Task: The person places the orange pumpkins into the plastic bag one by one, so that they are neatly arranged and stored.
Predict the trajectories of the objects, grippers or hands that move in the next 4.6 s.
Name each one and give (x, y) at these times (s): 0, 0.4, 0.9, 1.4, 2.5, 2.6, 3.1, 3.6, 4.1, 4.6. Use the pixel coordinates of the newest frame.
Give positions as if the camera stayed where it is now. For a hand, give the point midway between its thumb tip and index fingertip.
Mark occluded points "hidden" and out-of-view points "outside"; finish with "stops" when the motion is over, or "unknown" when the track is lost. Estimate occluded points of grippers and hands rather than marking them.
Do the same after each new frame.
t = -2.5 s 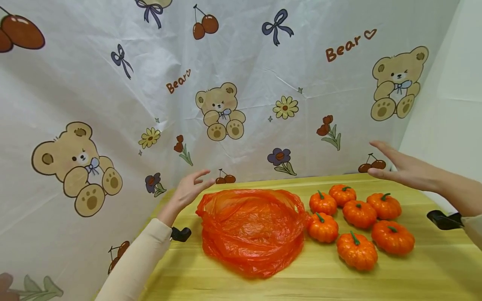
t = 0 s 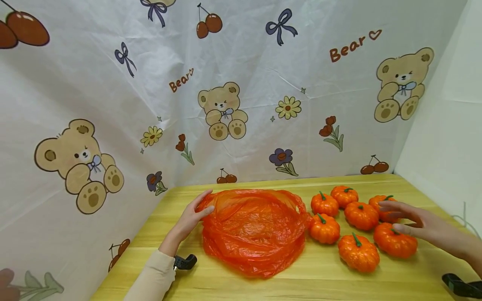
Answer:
orange toy pumpkin: (395, 241) (395, 241) (395, 241) (395, 240) (370, 208) (363, 205) (337, 194) (317, 189) (303, 184) (281, 183)
right hand: (391, 215) (389, 224) (393, 235) (395, 238) (369, 205) (363, 204) (337, 194) (315, 189) (302, 185) (279, 183)

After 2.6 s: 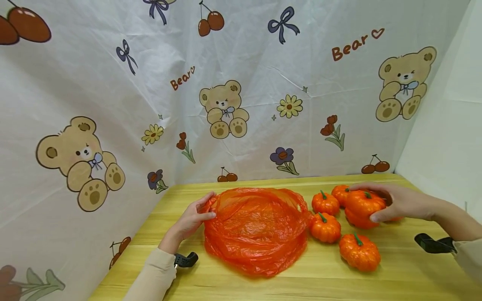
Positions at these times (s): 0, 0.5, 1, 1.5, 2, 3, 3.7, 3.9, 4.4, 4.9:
orange toy pumpkin: (365, 204) (339, 193) (319, 188) (305, 183) (282, 182) (249, 190) (237, 197) (235, 199) (233, 201) (233, 203)
right hand: (365, 203) (339, 193) (317, 188) (303, 184) (281, 182) (247, 192) (235, 198) (234, 200) stops

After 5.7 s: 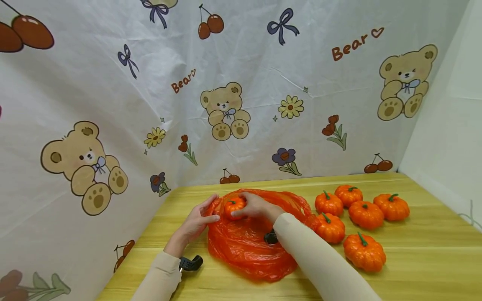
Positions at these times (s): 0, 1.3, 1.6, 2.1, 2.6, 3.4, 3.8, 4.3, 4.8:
right hand: (238, 206) (253, 198) (258, 200) (272, 206) (293, 209) (336, 221) (355, 232) (361, 240) (365, 243)

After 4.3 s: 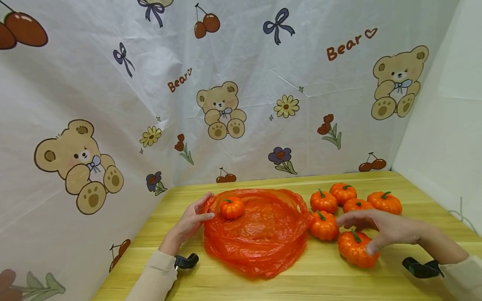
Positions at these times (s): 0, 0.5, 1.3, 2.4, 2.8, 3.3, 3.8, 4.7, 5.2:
orange toy pumpkin: (358, 249) (358, 249) (357, 248) (346, 223) (336, 210) (314, 199) (296, 191) (264, 183) (252, 188)
right hand: (355, 237) (359, 240) (363, 244) (349, 220) (337, 209) (317, 195) (299, 186) (264, 180) (253, 188)

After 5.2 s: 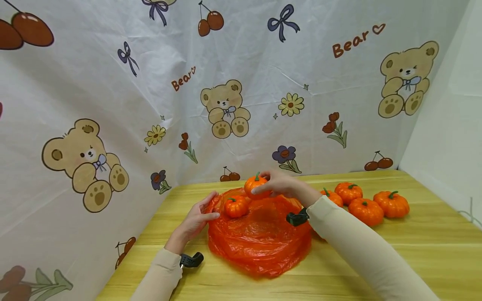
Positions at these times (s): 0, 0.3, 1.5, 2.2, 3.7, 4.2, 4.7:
orange toy pumpkin: (257, 187) (256, 192) (256, 203) stops
right hand: (257, 187) (255, 192) (258, 200) (258, 202) (274, 200) (284, 201) (299, 203)

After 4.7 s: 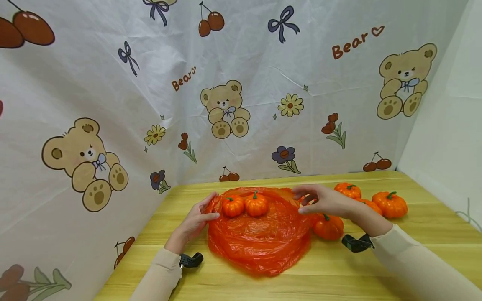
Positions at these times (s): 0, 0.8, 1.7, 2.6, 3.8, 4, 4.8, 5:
orange toy pumpkin: (328, 227) (328, 227) (328, 227) (332, 230) (328, 217) (322, 213) (303, 199) (297, 197)
right hand: (299, 203) (319, 204) (324, 220) (334, 234) (328, 218) (321, 215) (301, 200) (296, 195)

